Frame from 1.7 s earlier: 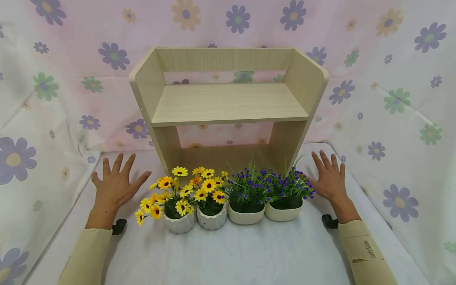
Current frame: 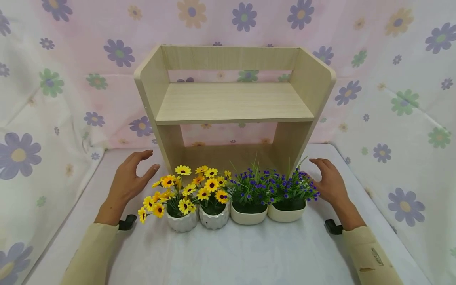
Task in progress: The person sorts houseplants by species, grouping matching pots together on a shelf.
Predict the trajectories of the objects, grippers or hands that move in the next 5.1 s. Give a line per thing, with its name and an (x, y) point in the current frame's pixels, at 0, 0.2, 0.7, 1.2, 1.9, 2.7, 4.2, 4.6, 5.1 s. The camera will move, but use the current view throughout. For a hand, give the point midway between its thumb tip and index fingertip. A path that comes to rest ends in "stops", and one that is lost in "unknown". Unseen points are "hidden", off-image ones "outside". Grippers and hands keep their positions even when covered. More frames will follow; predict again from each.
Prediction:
purple flowers in cream oval pot: (289, 200) (289, 200) (289, 200) (289, 200) (289, 200) (289, 200) (298, 192) (303, 187) (305, 176)
left hand: (151, 159) (155, 158) (161, 152) stops
right hand: (305, 168) (303, 170) (303, 175) (299, 180) (296, 192) (286, 202) (295, 196) (301, 190) (308, 178)

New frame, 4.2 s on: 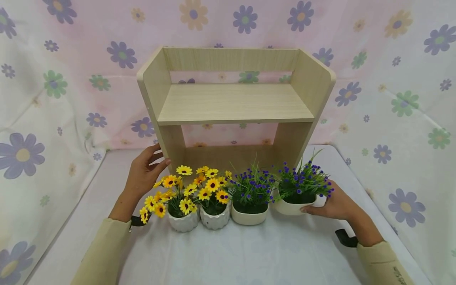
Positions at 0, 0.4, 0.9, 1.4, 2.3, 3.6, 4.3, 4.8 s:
purple flowers in cream oval pot: (299, 192) (303, 188) (305, 177) (309, 162) (312, 139) (297, 95) (289, 84) (285, 76)
right hand: (295, 196) (301, 191) (308, 179) (311, 167) (314, 148) (299, 107) (295, 92) (291, 85)

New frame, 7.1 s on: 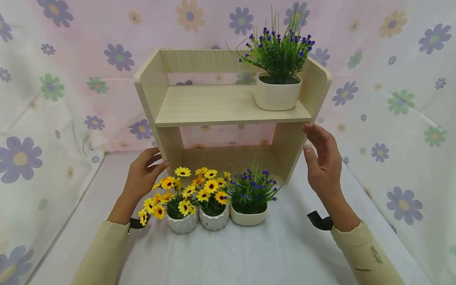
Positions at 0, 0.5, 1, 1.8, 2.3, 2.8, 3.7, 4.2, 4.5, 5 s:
purple flowers in cream oval pot: (249, 202) (249, 202) (249, 202) (249, 202) (249, 202) (250, 201) (256, 188) (259, 180) (257, 169) (243, 152)
right hand: (304, 136) (290, 155) (276, 168) (257, 199) (246, 203) (247, 202) (257, 186) (261, 177) (258, 170) (247, 153)

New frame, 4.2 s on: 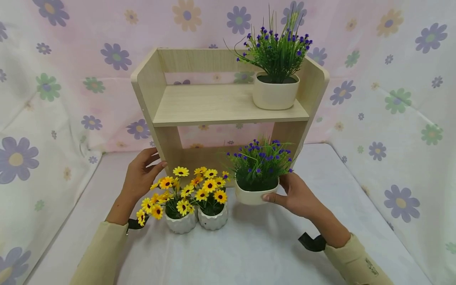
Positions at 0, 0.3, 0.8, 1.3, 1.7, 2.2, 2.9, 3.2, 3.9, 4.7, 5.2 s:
purple flowers in cream oval pot: (257, 179) (255, 169) (242, 151) (225, 119) (213, 97) (204, 86) (196, 78) (194, 76) stops
right hand: (259, 177) (256, 170) (245, 153) (229, 124) (217, 106) (209, 93) (202, 85) (199, 83) (201, 82) (209, 87) (222, 103)

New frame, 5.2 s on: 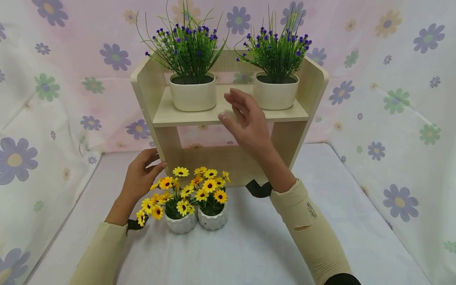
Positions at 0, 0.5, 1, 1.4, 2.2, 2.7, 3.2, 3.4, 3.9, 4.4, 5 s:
yellow daisies in round white pot: (212, 203) (212, 203) (212, 203) (212, 203) (212, 203) (212, 203) (212, 203) (212, 203) (218, 191) (232, 173) (243, 163)
right hand: (221, 103) (232, 132) (230, 157) (226, 171) (217, 200) (205, 201) (205, 200) (206, 200) (213, 190) (226, 176) (239, 166)

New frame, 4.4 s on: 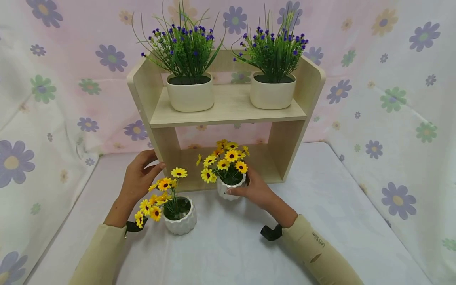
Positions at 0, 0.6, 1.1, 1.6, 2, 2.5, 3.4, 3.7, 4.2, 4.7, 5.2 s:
yellow daisies in round white pot: (230, 173) (242, 163) (251, 157) (256, 155) stops
right hand: (225, 176) (237, 166) (246, 162) (252, 160) (255, 157) (256, 158) (257, 159) (259, 162) (258, 172) (242, 180) (219, 195)

